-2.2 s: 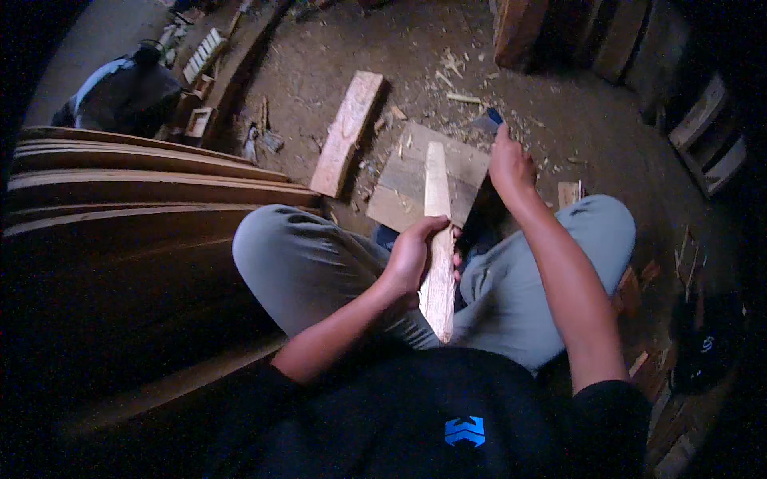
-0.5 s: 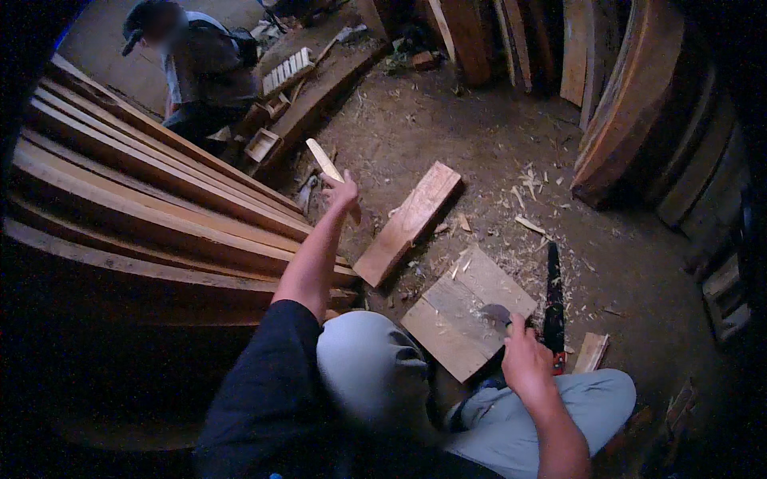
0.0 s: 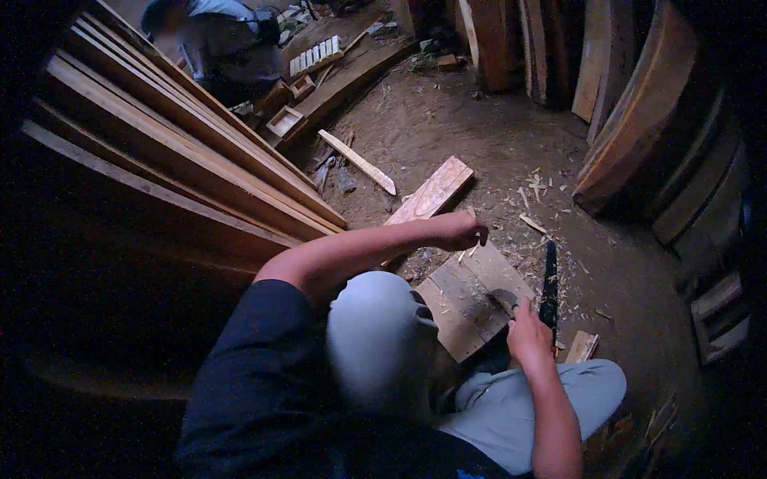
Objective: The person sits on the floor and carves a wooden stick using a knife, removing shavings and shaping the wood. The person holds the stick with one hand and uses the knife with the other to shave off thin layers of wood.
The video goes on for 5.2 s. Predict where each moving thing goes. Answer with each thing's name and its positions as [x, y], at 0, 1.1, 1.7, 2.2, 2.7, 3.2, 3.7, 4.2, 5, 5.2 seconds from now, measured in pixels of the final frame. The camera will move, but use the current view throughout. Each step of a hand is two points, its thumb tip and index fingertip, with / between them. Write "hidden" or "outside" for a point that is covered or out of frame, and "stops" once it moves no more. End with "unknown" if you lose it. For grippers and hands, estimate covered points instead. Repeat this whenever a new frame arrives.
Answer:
curved knife with wooden handle: [512, 307] [506, 270] [506, 285] [482, 313] [525, 248] [490, 276] [483, 320] [515, 269] [472, 281] [467, 302]
left hand: [474, 242]/[479, 243] [510, 257]/[528, 243] [511, 266]/[525, 254] [507, 246]/[520, 236] [479, 189]/[489, 177] [480, 169]/[482, 158] [479, 168]/[480, 155] stops
right hand: [516, 322]/[527, 298] [518, 284]/[524, 266] [515, 293]/[522, 289] [509, 321]/[505, 315] [548, 263]/[543, 255] [510, 291]/[510, 286] [512, 316]/[504, 310] [539, 271]/[537, 268] [498, 301]/[493, 293] [494, 315]/[490, 308]

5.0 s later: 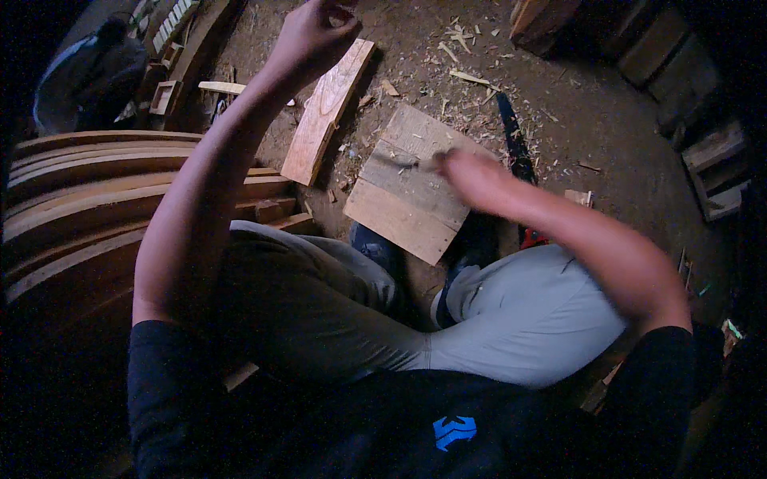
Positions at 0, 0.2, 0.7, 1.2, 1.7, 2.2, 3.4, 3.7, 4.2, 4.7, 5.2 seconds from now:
curved knife with wooden handle: [417, 164] [422, 191] [447, 166] [470, 129] [489, 124] [481, 127] [498, 112] [517, 138] [437, 143] [451, 129] [437, 171]
left hand: [352, 21]/[348, 5] [359, 23]/[357, 7] [357, 24]/[354, 6] [356, 25]/[356, 9] [352, 23]/[352, 2] [358, 23]/[354, 1] [352, 21]/[355, 16] [356, 24]/[359, 17] [356, 24]/[357, 12] [356, 22]/[357, 7] [352, 23]/[350, 11]
right hand: [458, 179]/[450, 170] [460, 197]/[452, 190] [480, 161]/[475, 156] [501, 125]/[493, 119] [512, 125]/[506, 119] [510, 126]/[507, 122] [519, 113]/[516, 108] [537, 131]/[535, 127] [460, 141]/[459, 138] [471, 126]/[466, 124] [459, 165]/[457, 159]

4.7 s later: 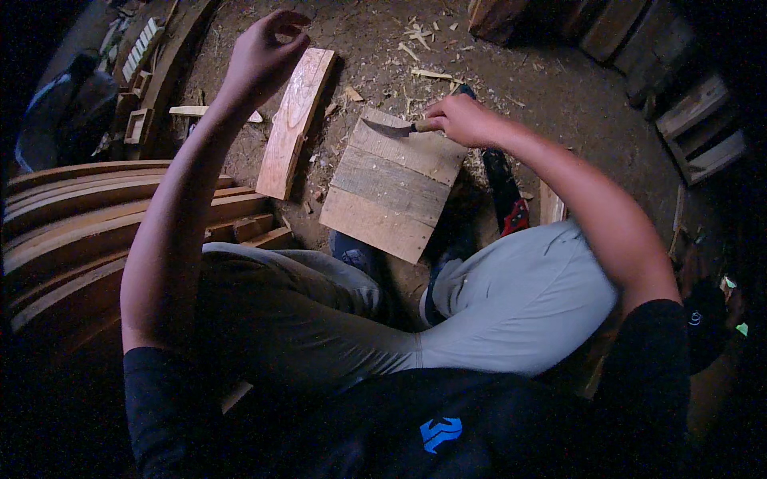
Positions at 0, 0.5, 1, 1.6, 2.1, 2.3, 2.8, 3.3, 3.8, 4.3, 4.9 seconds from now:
curved knife with wooden handle: [411, 127] [402, 170] [416, 178] [435, 83] [420, 132] [408, 123] [396, 58] [346, 41] [186, 75] hidden hidden
left hand: [304, 34]/[304, 20] [300, 36]/[298, 24] [301, 37]/[299, 24] [298, 25]/[307, 11] [289, 37]/[288, 17] [275, 40]/[273, 23] [353, 50]/[343, 61] [391, 56]/[396, 88] [205, 64]/[210, 78] [226, 159]/[232, 163] [229, 124]/[228, 133]
right hand: [431, 121]/[426, 119] [422, 162]/[421, 155] [445, 154]/[435, 151] [461, 78]/[456, 75] [448, 129]/[435, 118] [441, 128]/[429, 118] [436, 79]/[427, 67] [396, 81]/[396, 66] [434, 72]/[429, 53] [423, 78]/[421, 60] [503, 127]/[504, 121]

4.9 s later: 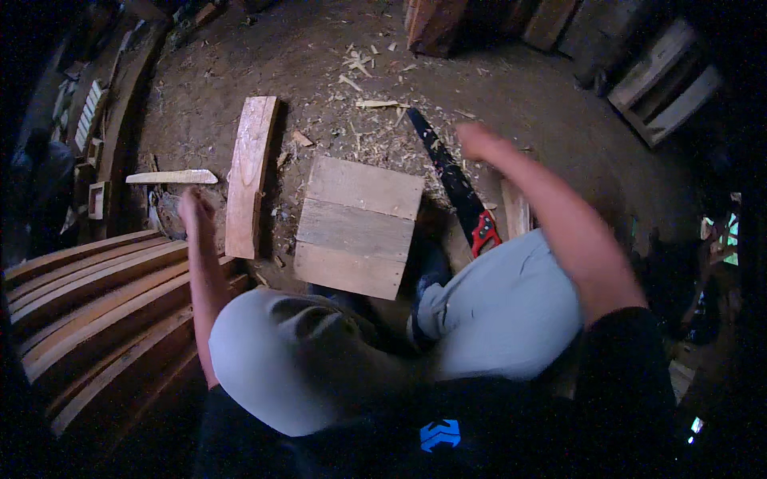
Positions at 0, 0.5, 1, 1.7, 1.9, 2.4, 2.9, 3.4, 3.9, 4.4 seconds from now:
hand saw with red handle: [455, 186] [455, 186] [452, 190] [466, 195] [479, 200] [432, 125] [310, 114] [291, 92] [189, 75] [163, 108]
left hand: [194, 185]/[195, 194] [207, 219]/[209, 204] [146, 162]/[151, 138] [224, 171]/[235, 158] [235, 167]/[246, 154] [198, 167]/[203, 145] [113, 208]/[113, 197] [170, 178]/[176, 170] [248, 171]/[222, 132] [252, 158]/[230, 137]
right hand: [465, 146]/[466, 139] [529, 117]/[524, 118] [488, 238]/[492, 229] [490, 248]/[494, 245] [504, 244]/[504, 239] [501, 156]/[501, 141] [349, 123]/[327, 123] [346, 102]/[337, 97] [227, 76]/[247, 69] [190, 110]/[206, 97]

